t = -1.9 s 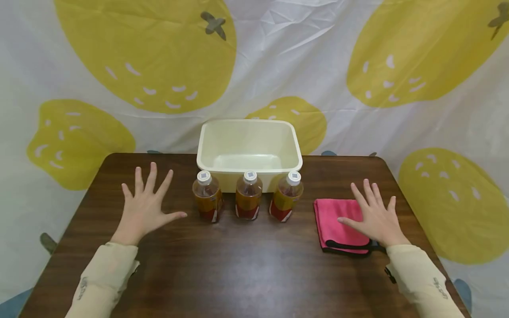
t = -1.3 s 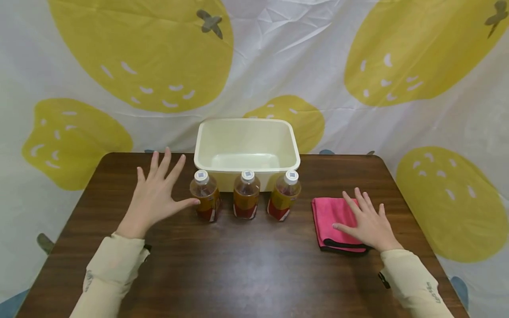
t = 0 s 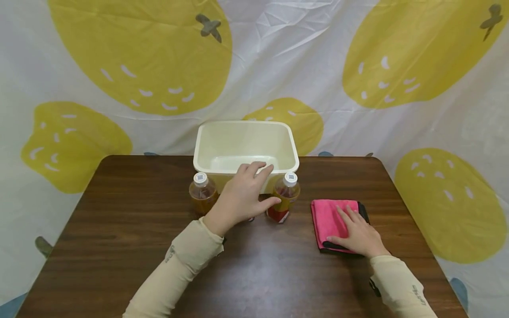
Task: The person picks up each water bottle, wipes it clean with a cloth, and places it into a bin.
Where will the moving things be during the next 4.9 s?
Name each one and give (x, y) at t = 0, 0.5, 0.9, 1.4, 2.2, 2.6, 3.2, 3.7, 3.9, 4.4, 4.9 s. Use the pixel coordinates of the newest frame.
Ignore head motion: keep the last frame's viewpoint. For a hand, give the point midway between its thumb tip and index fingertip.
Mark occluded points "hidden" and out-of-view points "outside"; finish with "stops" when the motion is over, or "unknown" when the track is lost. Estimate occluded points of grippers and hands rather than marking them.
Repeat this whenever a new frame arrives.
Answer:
pink cloth with black trim: (336, 224) (336, 224) (336, 224) (336, 224) (336, 224) (334, 225) (331, 228) (329, 229) (329, 229) (326, 217) (314, 203)
left hand: (277, 182) (288, 185) (288, 185) (289, 184) (290, 185) stops
right hand: (330, 219) (330, 219) (330, 217) (329, 217) (329, 218) (329, 219) (326, 222) (326, 225) (327, 224) (329, 213) (315, 199)

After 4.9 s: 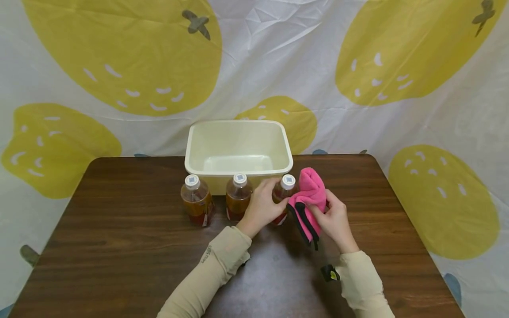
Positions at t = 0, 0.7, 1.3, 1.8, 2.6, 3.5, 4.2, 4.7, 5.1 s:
pink cloth with black trim: (309, 203) (303, 202) (299, 219) (296, 222) (302, 206) (298, 220) (303, 205) (295, 224) (296, 224)
right hand: (310, 198) (304, 195) (302, 213) (299, 216) (303, 201) (301, 214) (304, 201) (298, 218) (299, 218)

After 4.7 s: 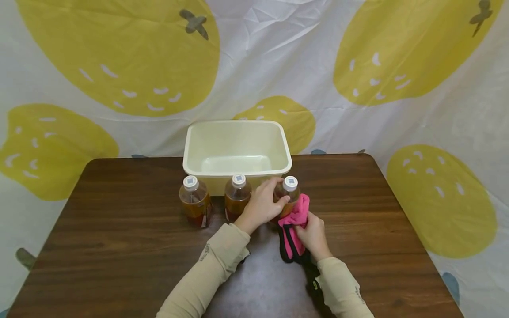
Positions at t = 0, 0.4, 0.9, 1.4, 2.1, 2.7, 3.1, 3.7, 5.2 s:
pink cloth with black trim: (294, 224) (295, 224) (304, 220) (315, 207) (307, 204) (307, 207) (300, 226) (305, 215) (302, 222)
right hand: (297, 218) (298, 218) (308, 214) (317, 204) (308, 199) (309, 205) (305, 219) (308, 211) (305, 215)

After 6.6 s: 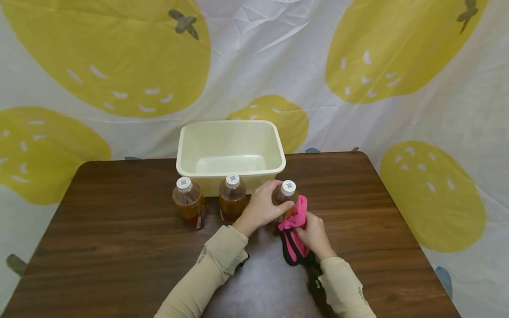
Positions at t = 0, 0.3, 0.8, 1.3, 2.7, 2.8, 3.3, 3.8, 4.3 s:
pink cloth with black trim: (294, 226) (295, 227) (306, 211) (301, 200) (293, 227) (293, 227) (301, 208) (300, 210) (293, 228)
right hand: (298, 219) (298, 220) (307, 208) (302, 196) (298, 220) (297, 221) (301, 204) (301, 207) (297, 221)

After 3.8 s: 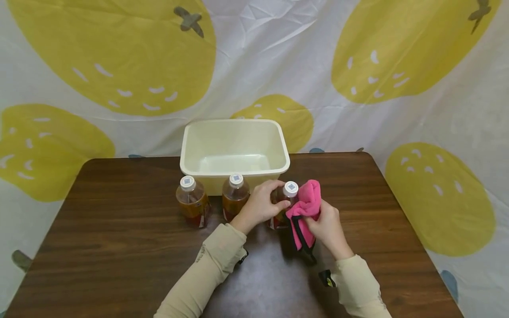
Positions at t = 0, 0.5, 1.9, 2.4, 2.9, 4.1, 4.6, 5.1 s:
pink cloth with black trim: (304, 211) (296, 229) (295, 228) (303, 223) (305, 205) (298, 226) (305, 210) (306, 208)
right hand: (305, 208) (300, 222) (299, 222) (305, 217) (306, 200) (301, 221) (305, 206) (307, 205)

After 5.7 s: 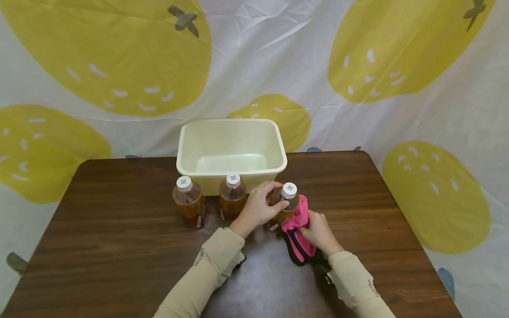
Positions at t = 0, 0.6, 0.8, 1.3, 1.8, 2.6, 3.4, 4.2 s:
pink cloth with black trim: (297, 225) (302, 203) (303, 206) (297, 225) (301, 217) (310, 208) (314, 225) (319, 225)
right hand: (299, 220) (303, 200) (305, 202) (300, 219) (302, 212) (310, 203) (315, 224) (310, 222)

